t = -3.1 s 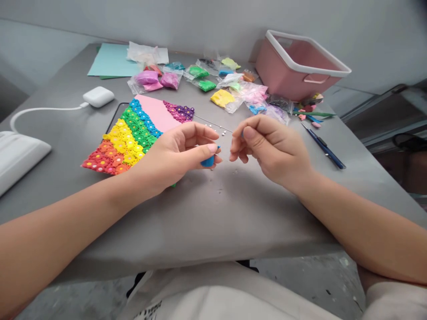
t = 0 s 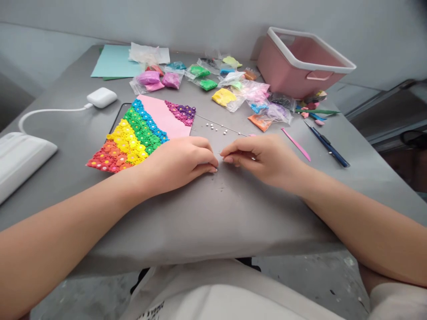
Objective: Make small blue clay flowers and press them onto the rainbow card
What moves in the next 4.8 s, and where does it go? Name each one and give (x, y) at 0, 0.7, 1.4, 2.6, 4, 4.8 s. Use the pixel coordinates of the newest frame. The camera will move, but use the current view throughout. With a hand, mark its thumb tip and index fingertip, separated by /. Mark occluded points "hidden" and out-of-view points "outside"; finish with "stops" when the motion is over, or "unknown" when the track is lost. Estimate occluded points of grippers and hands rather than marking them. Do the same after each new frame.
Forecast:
left hand: (212, 166)/(215, 170) (211, 162)/(215, 164) (212, 163)/(215, 168) (213, 168)/(213, 168) (222, 147)/(229, 141) (220, 143)/(224, 141)
right hand: (228, 158)/(223, 163) (226, 163)/(220, 166) (223, 171)/(221, 167) (229, 159)/(223, 162) (253, 123)/(239, 134) (245, 130)/(234, 147)

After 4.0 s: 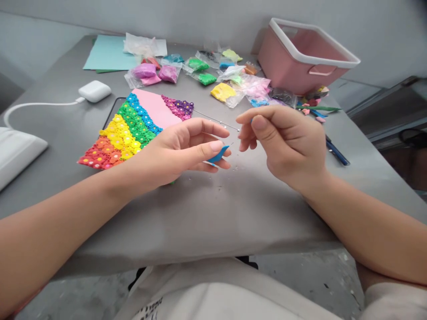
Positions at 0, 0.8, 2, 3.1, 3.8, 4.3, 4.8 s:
left hand: (220, 143)/(228, 137) (218, 139)/(222, 138) (206, 168)/(218, 146) (207, 164)/(221, 152) (222, 165)/(224, 132) (225, 154)/(228, 138) (223, 154)/(226, 139)
right hand: (253, 118)/(238, 130) (244, 126)/(233, 143) (222, 166)/(214, 169) (218, 164)/(215, 168) (224, 159)/(213, 153) (245, 129)/(236, 145) (227, 151)/(222, 154)

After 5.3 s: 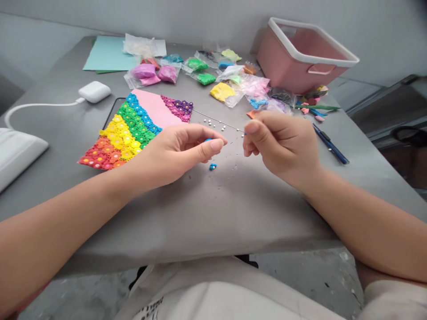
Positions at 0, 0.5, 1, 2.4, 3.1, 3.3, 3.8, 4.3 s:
lump of blue clay: (209, 140) (196, 136) (216, 154) (192, 140) hidden hidden hidden hidden
left hand: (228, 143)/(225, 148) (212, 134)/(212, 134) (237, 158)/(234, 150) (205, 118)/(209, 133) (208, 167)/(216, 158) (208, 167)/(219, 149) (209, 165)/(222, 148) (210, 169)/(219, 151)
right hand: (243, 125)/(248, 150) (222, 150)/(226, 151) (226, 165)/(220, 160) (223, 155)/(234, 160) (222, 147)/(234, 145) (221, 147)/(237, 145) (227, 157)/(236, 157) (222, 168)/(221, 165)

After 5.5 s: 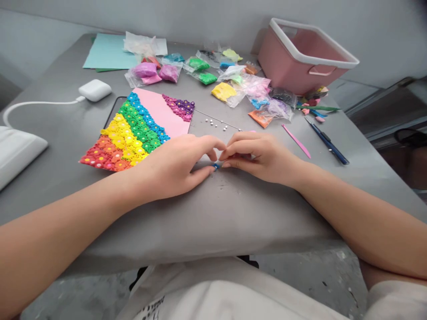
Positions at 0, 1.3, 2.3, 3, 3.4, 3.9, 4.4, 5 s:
lump of blue clay: hidden (210, 146) hidden (198, 153) (201, 157) (200, 157) (200, 159) (198, 155)
small blue clay flower: (217, 165) (215, 167) (216, 165) (239, 158) (243, 163) (241, 164) (241, 165) (240, 156)
left hand: (208, 165)/(223, 153) (224, 127)/(222, 142) (214, 165)/(218, 167) (241, 163)/(228, 149) (241, 165)/(233, 157) (243, 164)/(234, 157) (243, 167)/(234, 159) (235, 161)/(230, 146)
right hand: (224, 161)/(221, 165) (244, 134)/(251, 146) (238, 143)/(237, 150) (246, 169)/(242, 165) (244, 168)/(231, 166) (242, 171)/(230, 160) (237, 190)/(229, 161) (233, 169)/(235, 158)

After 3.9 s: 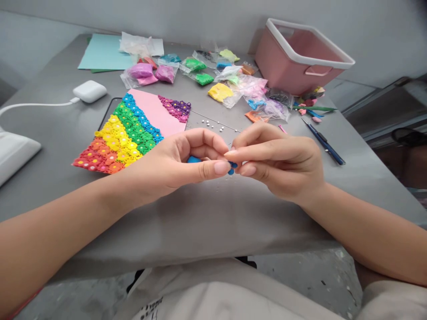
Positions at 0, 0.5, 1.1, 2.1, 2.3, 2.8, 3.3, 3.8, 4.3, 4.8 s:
small blue clay flower: (232, 167) (232, 169) (232, 159) hidden hidden (237, 172) (239, 175) (237, 171) (233, 164) (230, 163)
left hand: (236, 167)/(228, 160) (236, 170)/(228, 161) (229, 163)/(223, 148) (230, 169)/(231, 151) (234, 169)/(232, 154) (235, 179)/(233, 156) (234, 180)/(237, 155) (235, 175)/(235, 155) (228, 162)/(227, 150) (235, 160)/(227, 149)
right hand: (235, 174)/(222, 163) (230, 194)/(221, 164) (227, 172)/(228, 160) (230, 172)/(225, 171) (230, 169)/(225, 170) (233, 174)/(229, 177) (230, 177)/(227, 177) (225, 180)/(226, 175) (225, 178)/(223, 160) (228, 170)/(224, 164)

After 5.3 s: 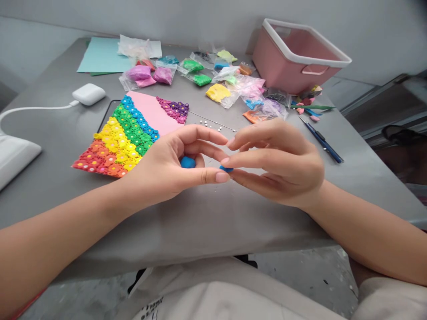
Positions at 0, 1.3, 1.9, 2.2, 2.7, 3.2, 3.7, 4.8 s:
rainbow card with clay flowers: (137, 135) (137, 135) (132, 139) (140, 155) (146, 163) (152, 162) (148, 176) (155, 168)
small blue clay flower: (226, 169) (233, 148) (223, 152) (225, 139) (230, 113) (234, 112) (225, 125) hidden
left hand: (227, 177)/(225, 147) (180, 154)/(175, 133) (174, 188)/(160, 168) (182, 206)/(168, 185) (161, 159)/(160, 145) (168, 119)/(167, 112) (164, 114)/(154, 120) (177, 141)/(172, 144)
right hand: (228, 169)/(226, 170) (229, 145)/(229, 157) (218, 154)/(218, 154) (208, 162)/(209, 151) (219, 114)/(225, 109) (226, 109)/(235, 111) (218, 127)/(224, 125) (198, 162)/(198, 160)

